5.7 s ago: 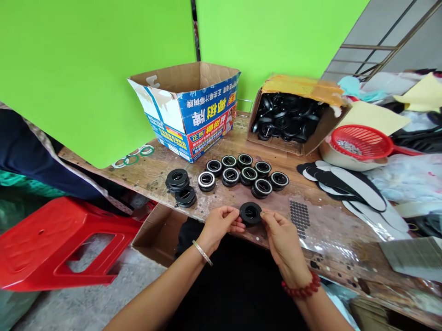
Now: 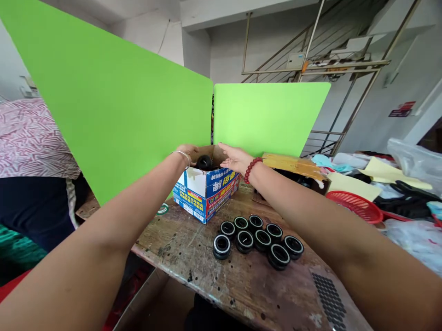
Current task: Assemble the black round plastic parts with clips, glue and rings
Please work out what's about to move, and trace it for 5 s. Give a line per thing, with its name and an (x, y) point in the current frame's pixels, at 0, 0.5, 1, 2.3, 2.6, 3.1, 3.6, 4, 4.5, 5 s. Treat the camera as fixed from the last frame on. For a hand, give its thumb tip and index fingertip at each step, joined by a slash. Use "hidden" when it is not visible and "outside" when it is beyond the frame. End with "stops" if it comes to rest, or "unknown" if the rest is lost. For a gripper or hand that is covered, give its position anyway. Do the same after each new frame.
black round plastic part: (278, 256) (278, 256) (278, 256) (274, 279) (281, 278) stops
oblong black sticker sheet: hidden hidden hidden hidden hidden hidden (416, 294) (307, 242) (263, 269) (258, 255)
left hand: (200, 144)/(198, 145) (239, 239)/(237, 231) (278, 276)/(282, 268) (286, 284)/(275, 270) (279, 280)/(267, 272) outside (303, 321)/outside (303, 292)/(293, 282) (274, 277)/(275, 277) (266, 267)/(257, 284)
right hand: (217, 144)/(218, 149) (325, 253)/(320, 255) (344, 307)/(340, 313) (273, 257)/(267, 260) (320, 274)/(314, 274) (364, 277)/(356, 275) (393, 268)/(388, 268) (326, 255)/(325, 251) (272, 270)/(267, 271) (270, 285)/(267, 296)

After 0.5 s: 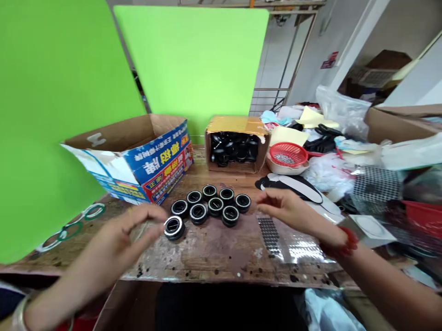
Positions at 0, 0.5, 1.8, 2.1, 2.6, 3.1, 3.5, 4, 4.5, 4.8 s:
black round plastic part: (230, 216) (230, 216) (225, 238) (231, 235) stops
oblong black sticker sheet: hidden hidden hidden hidden hidden (321, 207) (247, 199) (205, 241) (199, 230) (203, 231)
left hand: (167, 226)/(165, 218) (227, 235)/(231, 227) (233, 240)/(227, 230) (224, 241)/(218, 236) (261, 267)/(260, 276) (242, 267)/(239, 276) (238, 249)/(235, 239) (210, 248)/(216, 244) (204, 240)/(200, 256) (212, 244)/(210, 251)
right hand: (257, 207)/(255, 209) (275, 239)/(273, 243) (223, 220)/(219, 224) (259, 221)/(256, 222) (292, 208)/(288, 208) (310, 195)/(308, 195) (261, 206)/(263, 202) (215, 238)/(210, 240) (211, 253)/(209, 263) (217, 254)/(219, 264)

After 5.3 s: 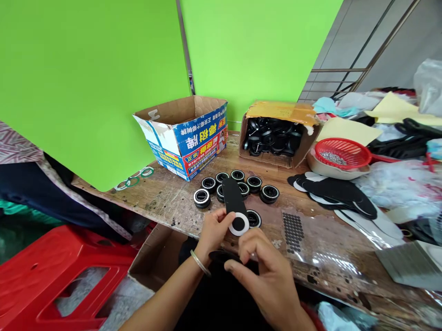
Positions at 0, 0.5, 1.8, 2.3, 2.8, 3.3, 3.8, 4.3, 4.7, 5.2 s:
black round plastic part: (253, 219) (253, 219) (253, 219) (253, 219) (253, 219) (253, 219) (253, 219) (251, 221) (241, 230) (240, 230)
oblong black sticker sheet: (235, 204) (241, 225) (219, 254) (228, 261) hidden hidden hidden hidden hidden hidden
flat black adhesive ring: (222, 257) (218, 253) (194, 254) (207, 260) (170, 253) (139, 247) (214, 238) (240, 239) (215, 253) (205, 239)
flat black adhesive ring: hidden hidden (205, 219) (215, 223) (185, 221) (158, 220) (223, 215) (234, 207) (214, 216) (205, 217)
flat black adhesive ring: hidden hidden hidden (233, 232) (243, 225) (231, 237) (250, 223) (270, 214) (247, 227) (237, 226)
left hand: (239, 213)/(235, 219) (250, 231)/(245, 237) (230, 237)/(227, 233) (245, 248)/(243, 236) unknown
right hand: (227, 254)/(241, 267) (248, 223)/(245, 227) (233, 228)/(229, 229) (240, 232)/(238, 242) (261, 226)/(261, 225) (249, 232)/(252, 227) (264, 234)/(266, 228) (275, 218)/(275, 225) (254, 226)/(251, 231) (249, 226)/(247, 233)

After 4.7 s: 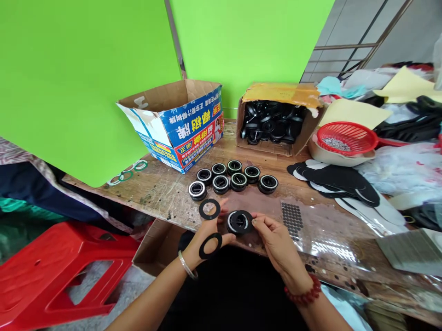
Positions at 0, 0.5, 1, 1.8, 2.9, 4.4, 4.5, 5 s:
black round plastic part: (238, 222) (236, 223) (236, 223) (236, 223) (172, 195) (163, 186) stops
black round plastic part: (198, 190) (198, 190) (198, 190) (198, 190) (198, 190) (240, 219) stops
flat black adhesive ring: (211, 246) (200, 232) (201, 232) (205, 220) (143, 208) (226, 252) (222, 265) (244, 220)
flat black adhesive ring: (209, 209) (200, 210) (200, 210) (213, 205) hidden (220, 203) (218, 204) (203, 211)
flat black adhesive ring: (242, 221) (237, 221) (236, 221) (236, 220) (170, 192) (163, 183) stops
left hand: (234, 235)/(231, 206) (229, 218)/(222, 208) (228, 218)/(221, 208) (236, 216)/(234, 216) (173, 194)/(170, 191) (243, 231)/(243, 202) (243, 233)/(241, 201) (230, 222)/(225, 212)
right hand: (251, 218)/(248, 223) (246, 218)/(244, 225) (244, 218)/(245, 227) (239, 214)/(246, 220) (238, 228)/(243, 234) (235, 256)/(232, 266) (234, 276)/(231, 288) (252, 216)/(252, 219)

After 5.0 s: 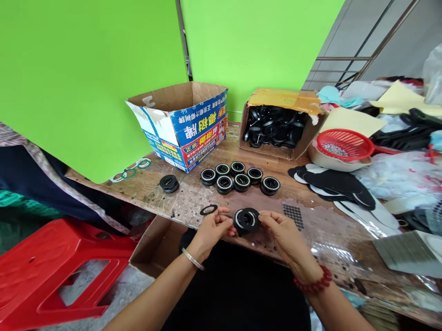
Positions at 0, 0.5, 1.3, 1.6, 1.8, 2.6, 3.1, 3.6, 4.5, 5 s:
black round plastic part: (244, 221) (244, 221) (244, 221) (243, 219) (243, 220) (240, 221) (191, 187) (191, 189) (190, 194) (190, 194)
black round plastic part: (209, 177) (209, 177) (209, 177) (209, 177) (209, 177) (209, 177) (209, 177) (210, 178) (249, 224) (245, 228)
flat black adhesive ring: (249, 219) (245, 216) (243, 217) (243, 217) (243, 217) (240, 218) hidden hidden (189, 191) (189, 191)
flat black adhesive ring: (209, 210) (208, 208) (208, 206) (212, 205) (217, 205) (213, 205) (184, 176) (195, 169) (225, 205) (229, 203)
left hand: (235, 220)/(230, 210) (237, 215)/(229, 209) (238, 214)/(228, 207) (240, 213)/(233, 207) (240, 214)/(238, 212) (238, 213)/(231, 213) (199, 186)/(195, 177) (210, 184)/(210, 179) (249, 221)/(247, 216) (246, 213)/(248, 219)
right hand: (257, 214)/(257, 218) (252, 214)/(252, 215) (251, 213)/(252, 219) (253, 216)/(255, 224) (252, 215)/(258, 222) (244, 233)/(246, 211) (260, 233)/(257, 233) (271, 238)/(268, 242) (252, 220)/(255, 220) (247, 217)/(253, 222)

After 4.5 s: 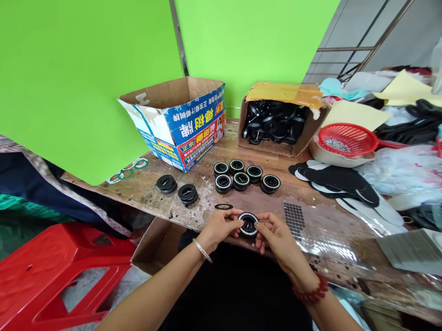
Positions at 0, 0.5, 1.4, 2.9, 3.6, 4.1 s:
flat black adhesive ring: (223, 206) (227, 203) (244, 221) stops
left hand: (248, 222)/(247, 216) (245, 214)/(247, 220) (239, 235)/(249, 246) (236, 218)/(236, 214) stops
right hand: (251, 222)/(254, 221) (246, 218)/(253, 223) (251, 211)/(252, 216) (248, 217)/(248, 220) (248, 216)/(250, 221) (237, 210)/(249, 212)

